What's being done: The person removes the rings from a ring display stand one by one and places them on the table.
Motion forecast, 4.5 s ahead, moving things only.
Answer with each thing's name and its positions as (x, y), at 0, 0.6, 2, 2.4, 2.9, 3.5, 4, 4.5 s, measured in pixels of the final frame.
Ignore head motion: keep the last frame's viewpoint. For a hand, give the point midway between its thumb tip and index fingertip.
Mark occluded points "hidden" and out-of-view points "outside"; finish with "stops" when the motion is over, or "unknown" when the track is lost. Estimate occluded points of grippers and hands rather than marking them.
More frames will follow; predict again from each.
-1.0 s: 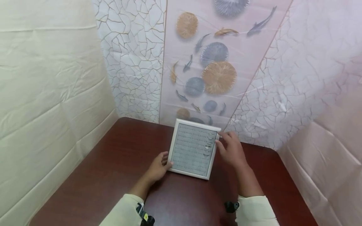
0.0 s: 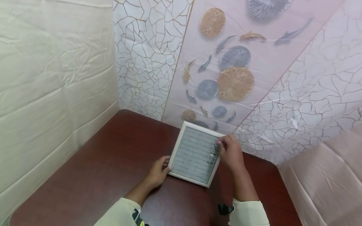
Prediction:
gold ring: (218, 143) (229, 146) (228, 187) stops
silver ring: (216, 147) (216, 147) (216, 147) (216, 147) (216, 147) (218, 147) (220, 148) (228, 150)
right hand: (221, 142) (233, 146) (232, 186) (231, 166) (223, 146) (222, 147) (223, 150) (229, 155)

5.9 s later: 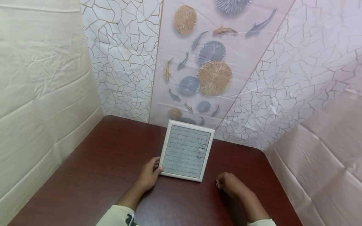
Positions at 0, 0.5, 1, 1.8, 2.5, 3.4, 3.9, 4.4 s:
silver ring: (203, 146) (203, 146) (203, 146) (203, 147) (205, 147) (209, 153) (217, 165) (220, 175)
right hand: (221, 185) (220, 168) (211, 149) (207, 145) (209, 148) (212, 153) (220, 164) (227, 176)

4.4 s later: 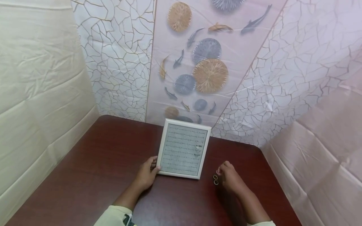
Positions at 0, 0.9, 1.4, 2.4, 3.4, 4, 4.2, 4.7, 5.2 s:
silver ring: (217, 173) (216, 187) stops
ring with white stone: (198, 147) (198, 147) (198, 147) (198, 147) (198, 148) (201, 149) (207, 150) (213, 158) (217, 165)
right hand: (224, 173) (221, 187) (219, 176) (201, 148) (202, 148) (207, 149) (213, 151) (220, 158) (222, 165)

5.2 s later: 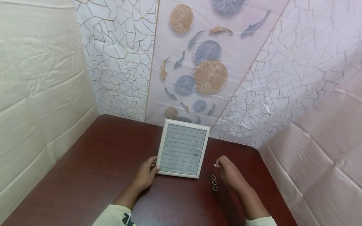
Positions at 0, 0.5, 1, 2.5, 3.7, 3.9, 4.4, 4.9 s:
ring with white stone: (215, 165) (214, 174) (215, 182) (215, 193) stops
right hand: (221, 165) (219, 173) (220, 181) (219, 192) (202, 151) stops

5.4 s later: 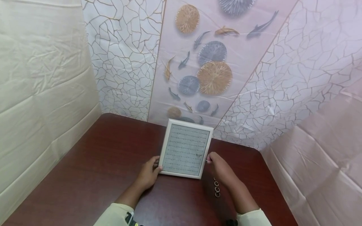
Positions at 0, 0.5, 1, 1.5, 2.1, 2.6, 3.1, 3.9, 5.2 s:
thin silver ring: (207, 161) (214, 173) (216, 185) (217, 191) (218, 199) stops
right hand: (214, 162) (219, 171) (219, 186) (221, 192) (223, 198) (222, 197) unknown

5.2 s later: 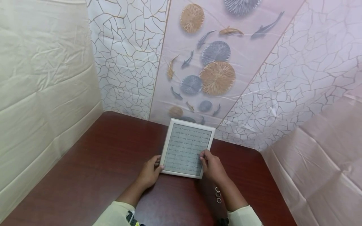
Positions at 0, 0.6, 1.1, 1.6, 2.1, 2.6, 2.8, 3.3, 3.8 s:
dark ornate ring: (201, 156) (203, 161) (207, 166) (210, 172) (213, 184) (216, 191) (217, 195) (220, 203) (221, 206)
right hand: (203, 157) (206, 160) (209, 166) (214, 174) (217, 185) (221, 192) (221, 196) (224, 204) (226, 207)

